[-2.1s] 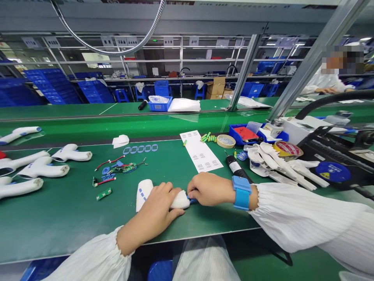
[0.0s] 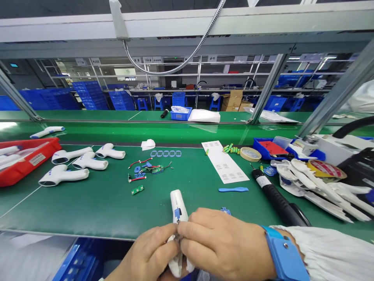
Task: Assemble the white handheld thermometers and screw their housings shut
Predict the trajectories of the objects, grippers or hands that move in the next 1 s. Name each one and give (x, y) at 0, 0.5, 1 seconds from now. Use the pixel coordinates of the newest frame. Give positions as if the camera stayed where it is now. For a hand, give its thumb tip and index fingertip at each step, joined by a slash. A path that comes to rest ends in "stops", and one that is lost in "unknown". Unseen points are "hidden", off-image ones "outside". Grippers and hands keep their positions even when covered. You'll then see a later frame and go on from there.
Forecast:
white handheld thermometer body: (178, 230) (168, 230) (151, 220)
white housing half shell: (186, 234) (198, 229) (220, 191)
left hand: (182, 260)/(189, 244) (158, 260)/(158, 252) (133, 232)/(133, 224)
right hand: (186, 251)/(192, 254) (203, 243)/(198, 242) (236, 188)/(239, 186)

